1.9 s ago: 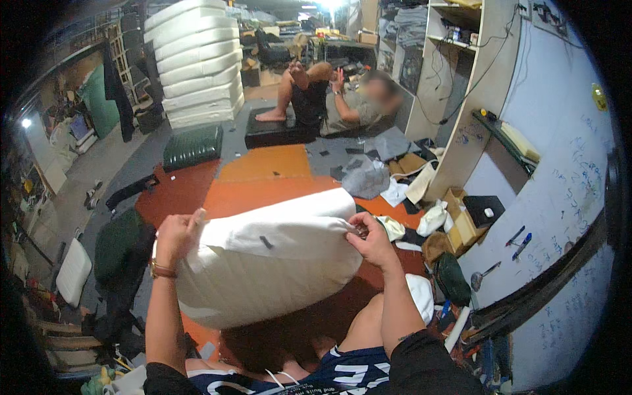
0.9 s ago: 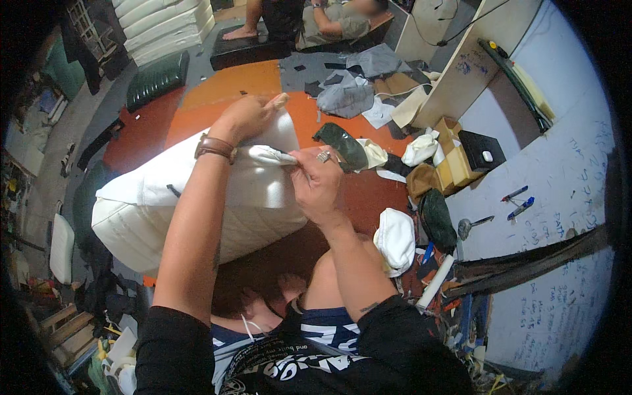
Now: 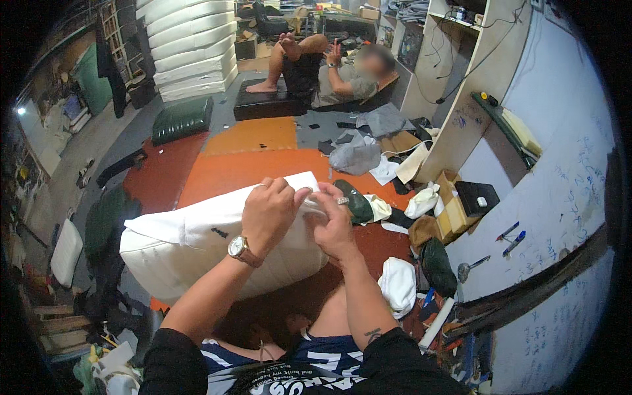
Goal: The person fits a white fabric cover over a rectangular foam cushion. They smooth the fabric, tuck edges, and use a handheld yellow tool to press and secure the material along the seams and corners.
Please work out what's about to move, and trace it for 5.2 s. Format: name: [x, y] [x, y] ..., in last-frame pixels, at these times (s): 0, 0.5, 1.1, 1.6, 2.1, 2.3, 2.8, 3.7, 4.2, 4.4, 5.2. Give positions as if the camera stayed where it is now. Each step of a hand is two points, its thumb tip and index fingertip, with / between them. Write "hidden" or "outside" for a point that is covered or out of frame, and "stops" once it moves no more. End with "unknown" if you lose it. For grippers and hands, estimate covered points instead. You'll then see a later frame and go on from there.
foam cushion with white cover: [225, 242] [225, 249] [226, 248] [232, 248] [243, 240] [236, 242] [253, 240] [245, 235] [246, 240] [245, 240] [244, 246]
left hand: [304, 195]/[288, 200] [321, 192]/[312, 195] [323, 174]/[303, 186] [331, 178]/[308, 188] [250, 244]/[242, 213] [243, 228]/[224, 230] [277, 200]/[268, 190] [298, 206]/[305, 181] [309, 193]/[301, 182] [307, 176]/[289, 185] [315, 207]/[290, 191]
right hand: [320, 219]/[313, 198] [314, 207]/[315, 195] [324, 200]/[325, 194] [328, 193]/[321, 190] [317, 187]/[301, 182] [318, 186]/[301, 182] [315, 186]/[302, 185] [307, 209]/[316, 190] [322, 198]/[318, 189] [318, 188]/[309, 190] [320, 203]/[310, 192]

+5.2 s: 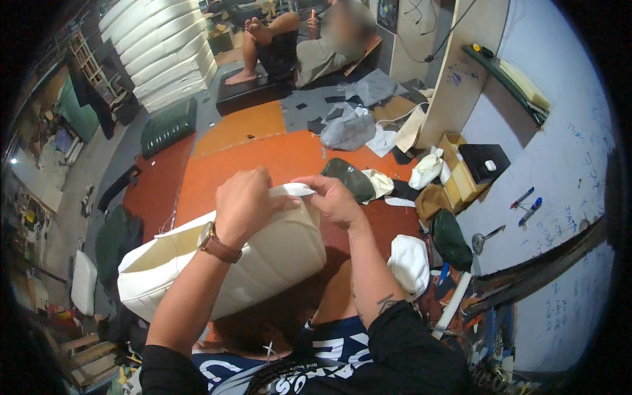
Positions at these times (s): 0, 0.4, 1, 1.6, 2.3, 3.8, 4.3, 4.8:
foam cushion with white cover: [227, 257] [226, 262] [223, 255] [222, 249] [230, 239] [193, 237] [153, 264] [158, 262]
left hand: [293, 203]/[265, 190] [297, 200]/[275, 191] [281, 173]/[263, 178] [183, 273]/[168, 250] [196, 215]/[179, 196] [144, 250]/[135, 237] [103, 293]/[78, 280] [118, 322]/[110, 305]
right hand: [302, 195]/[290, 185] [304, 191]/[294, 183] [291, 177]/[283, 173] [292, 178]/[284, 177] [295, 169]/[291, 176] [261, 201]/[256, 180] [227, 179]/[226, 185] [239, 150]/[233, 158]

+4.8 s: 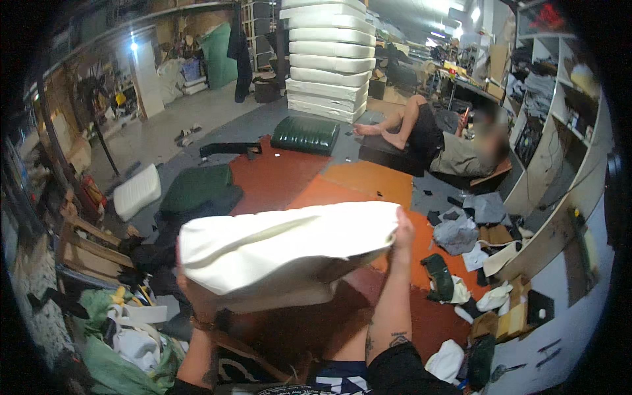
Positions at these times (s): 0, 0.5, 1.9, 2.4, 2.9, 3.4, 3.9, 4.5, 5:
foam cushion with white cover: [286, 252] [362, 298] [327, 307] [321, 310] [331, 317] [336, 313] [333, 310] stops
left hand: [200, 271]/[196, 247] [300, 317]/[269, 290] [294, 338]/[289, 322] [281, 336]/[278, 332] [277, 335]/[270, 333] [283, 336]/[270, 330] [282, 339]/[272, 332] [183, 357]/[241, 322] [227, 350]/[251, 328]
right hand: [404, 209]/[392, 211] [461, 261]/[470, 258] [306, 340]/[310, 324] [298, 350]/[301, 342] [296, 358]/[289, 349] [296, 354]/[290, 344] [297, 355]/[298, 338] [227, 386]/[210, 356] [214, 380]/[187, 364]

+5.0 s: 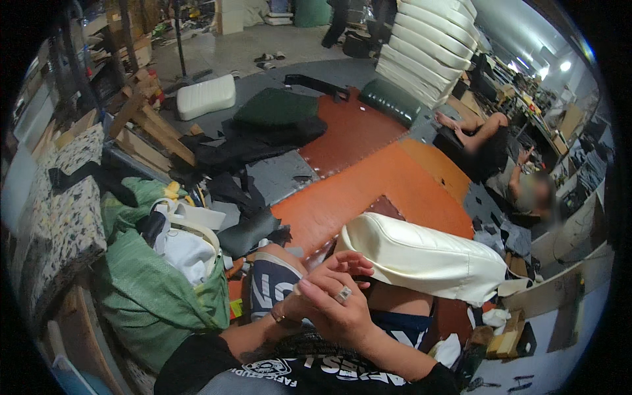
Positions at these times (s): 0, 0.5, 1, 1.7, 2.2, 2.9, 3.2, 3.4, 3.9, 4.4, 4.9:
foam cushion with white cover: [420, 257] [420, 257] [420, 257] [420, 257] [420, 257] [420, 257] [420, 257] [428, 258] [428, 266] [437, 267] [431, 275]
left hand: [340, 272]/[361, 255] [340, 276]/[365, 256] [366, 283]/[374, 262] [337, 294]/[331, 239] [338, 323]/[342, 259] [360, 288]/[355, 268] [371, 292]/[363, 262] [363, 282]/[364, 266] [358, 287]/[366, 255] [366, 260]/[365, 214] [353, 248]/[338, 196]
right hand: [311, 305]/[302, 282] [330, 283]/[337, 266] [346, 286]/[342, 281] [314, 302]/[321, 292] [311, 320]/[329, 289] [334, 299]/[337, 293] [375, 297]/[391, 281] [383, 295]/[390, 276] [460, 291]/[470, 274] [471, 295]/[474, 280] [469, 314]/[471, 311]

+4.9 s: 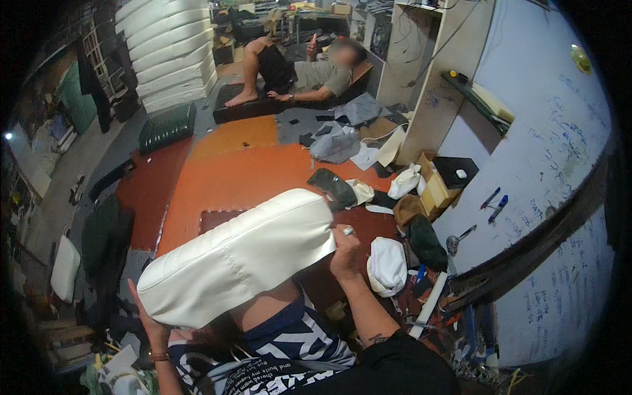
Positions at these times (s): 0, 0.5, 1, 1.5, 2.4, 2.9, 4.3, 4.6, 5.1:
foam cushion with white cover: [239, 259] [231, 264] [227, 256] [229, 261] [222, 238] [212, 208] stops
yellow staple gun: hidden hidden hidden hidden hidden hidden [243, 201] [238, 194] [297, 243]
left hand: [172, 302]/[131, 279] [220, 310]/[217, 295] [229, 281]/[213, 272] [221, 283]/[219, 280] [225, 266]/[206, 240] [191, 197]/[191, 181] [196, 171]/[196, 170] [198, 172]/[199, 170] [196, 179]/[195, 164]
right hand: [330, 237]/[330, 232] [270, 284]/[250, 272] [261, 271]/[254, 252] [262, 269]/[254, 262] [258, 264]/[251, 255] [238, 224]/[236, 219] [260, 204]/[244, 185] [257, 201]/[244, 183] [305, 257]/[302, 243]

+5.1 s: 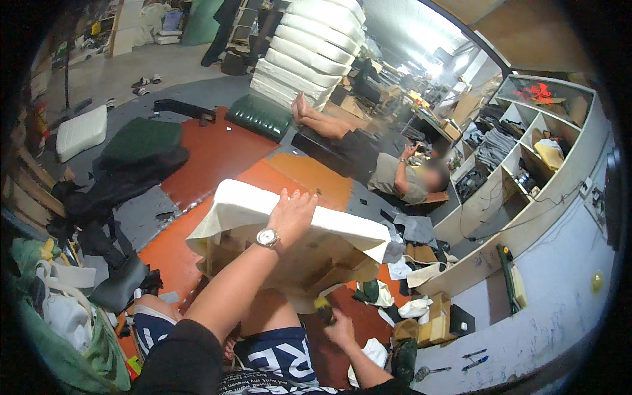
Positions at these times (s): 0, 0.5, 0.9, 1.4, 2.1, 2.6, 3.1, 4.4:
foam cushion with white cover: [294, 239] [300, 262] [306, 267] [288, 261] [241, 236] [224, 240] [265, 201] [301, 296]
yellow staple gun: [325, 309] [333, 378] [333, 378] [333, 378] hidden hidden hidden hidden
left hand: [306, 211]/[312, 196] [302, 250]/[311, 232] [308, 260]/[316, 240] [300, 252]/[308, 233] [161, 220]/[178, 183] [175, 225]/[157, 188] [177, 241]/[171, 225] [235, 315]/[212, 283]
right hand: [324, 324]/[329, 312] [371, 375]/[359, 351] outside [414, 278]/[411, 270] [273, 298]/[272, 295] [256, 292]/[261, 283] [342, 229]/[367, 225] [272, 331]/[272, 328]

